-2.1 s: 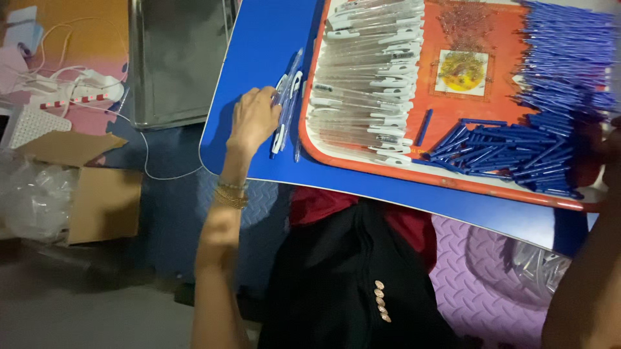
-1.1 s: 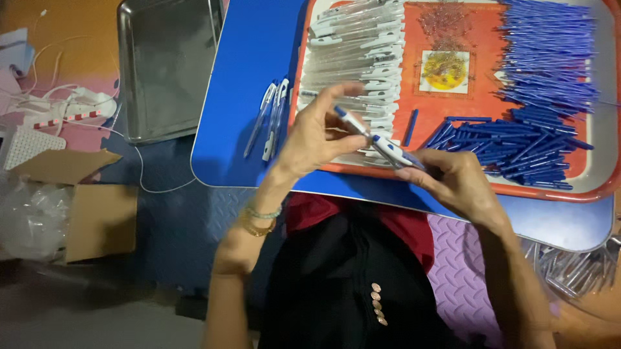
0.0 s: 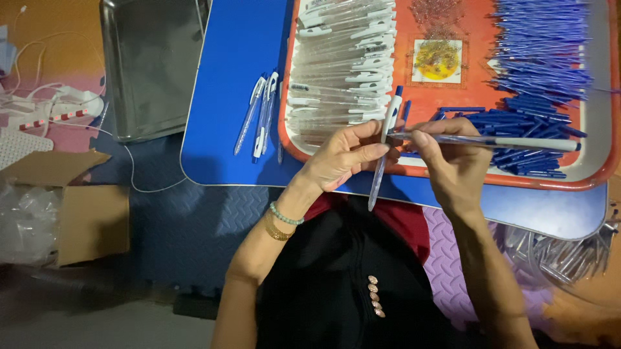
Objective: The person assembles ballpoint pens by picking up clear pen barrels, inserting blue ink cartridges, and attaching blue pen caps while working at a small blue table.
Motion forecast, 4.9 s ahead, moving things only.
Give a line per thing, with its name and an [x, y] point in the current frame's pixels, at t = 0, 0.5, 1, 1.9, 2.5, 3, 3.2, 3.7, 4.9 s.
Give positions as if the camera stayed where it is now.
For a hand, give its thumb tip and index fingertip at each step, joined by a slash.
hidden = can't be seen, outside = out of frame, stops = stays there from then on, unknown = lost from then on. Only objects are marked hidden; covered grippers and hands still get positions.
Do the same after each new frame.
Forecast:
clear pen with white clip: [384, 147] [386, 148] [386, 155] [389, 195] [378, 182] [412, 114] [410, 95] [407, 53] hidden
clear pen with white clip and blue button: [485, 142] [486, 140] [481, 174] [493, 72] [493, 93] [487, 94] [506, 95] [584, 60] outside
blue pen cap plunger: [399, 92] [405, 98] [407, 100] [436, 133] hidden hidden hidden hidden hidden
blue ink cartridge: hidden hidden hidden hidden hidden hidden [447, 111] [486, 78] hidden
left hand: [390, 149]/[402, 124] [394, 151]/[404, 122] [393, 156]/[400, 129] [396, 198]/[421, 148] [391, 187]/[426, 141] [398, 101]/[416, 108] [405, 94]/[418, 91] [403, 60]/[415, 57] unknown
right hand: [410, 132]/[420, 129] [413, 132]/[421, 133] [406, 142]/[411, 144] [462, 96]/[445, 123] [481, 110]/[482, 110] [452, 110]/[430, 119] [457, 118]/[446, 115] [523, 82]/[514, 89] [602, 73]/[596, 66]

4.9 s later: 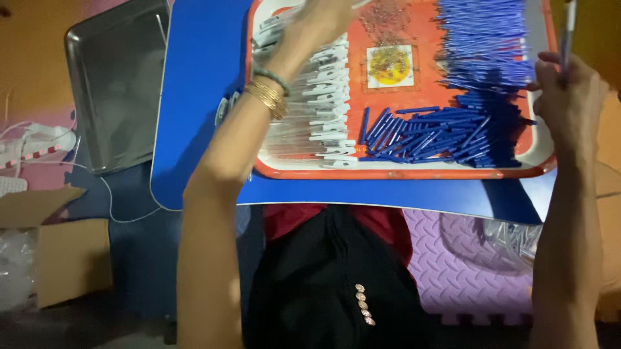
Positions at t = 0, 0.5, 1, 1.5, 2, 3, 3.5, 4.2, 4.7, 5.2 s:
clear pen with white clip and blue button: [567, 48] [555, 57] [549, 61] [556, 62] [557, 60] [566, 72] [483, 131] [426, 140] [432, 138] [399, 196]
clear pen with white clip: [220, 112] hidden hidden hidden hidden [211, 122] [290, 130] [333, 144] [336, 148] [347, 144]
blue pen cap plunger: hidden hidden hidden hidden hidden hidden [299, 67] [351, 92] [356, 98] [363, 94]
right hand: [543, 63]/[537, 57] [525, 72]/[516, 76] [521, 77]/[507, 83] [523, 79]/[510, 79] [525, 81]/[511, 76] [540, 76]/[522, 77] [435, 122]/[414, 129] [354, 135]/[363, 128] [358, 133]/[367, 128] [358, 152]/[356, 149]

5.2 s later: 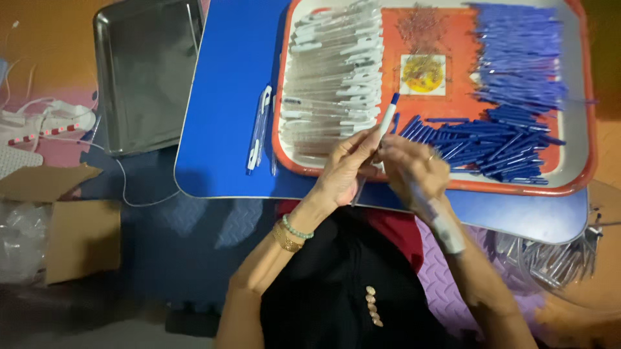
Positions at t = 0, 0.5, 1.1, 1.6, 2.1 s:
clear pen with white clip and blue button: [423, 201] [494, 137] [527, 101] [606, 87] [511, 106]
clear pen with white clip: [376, 145] [384, 181] [375, 198] [368, 186] [376, 175]
blue pen cap plunger: [395, 99] [425, 144] [450, 145] [522, 110] hidden
blue ink cartridge: hidden hidden [420, 167] [413, 155] [430, 146]
left hand: [379, 134]/[388, 128] [396, 166]/[408, 153] [391, 183]/[412, 162] [387, 171]/[407, 156] [402, 160]/[423, 145]
right hand: [385, 155]/[384, 152] [439, 146]/[422, 129] [484, 120]/[466, 133] [559, 84]/[543, 92] [474, 135]/[462, 120]

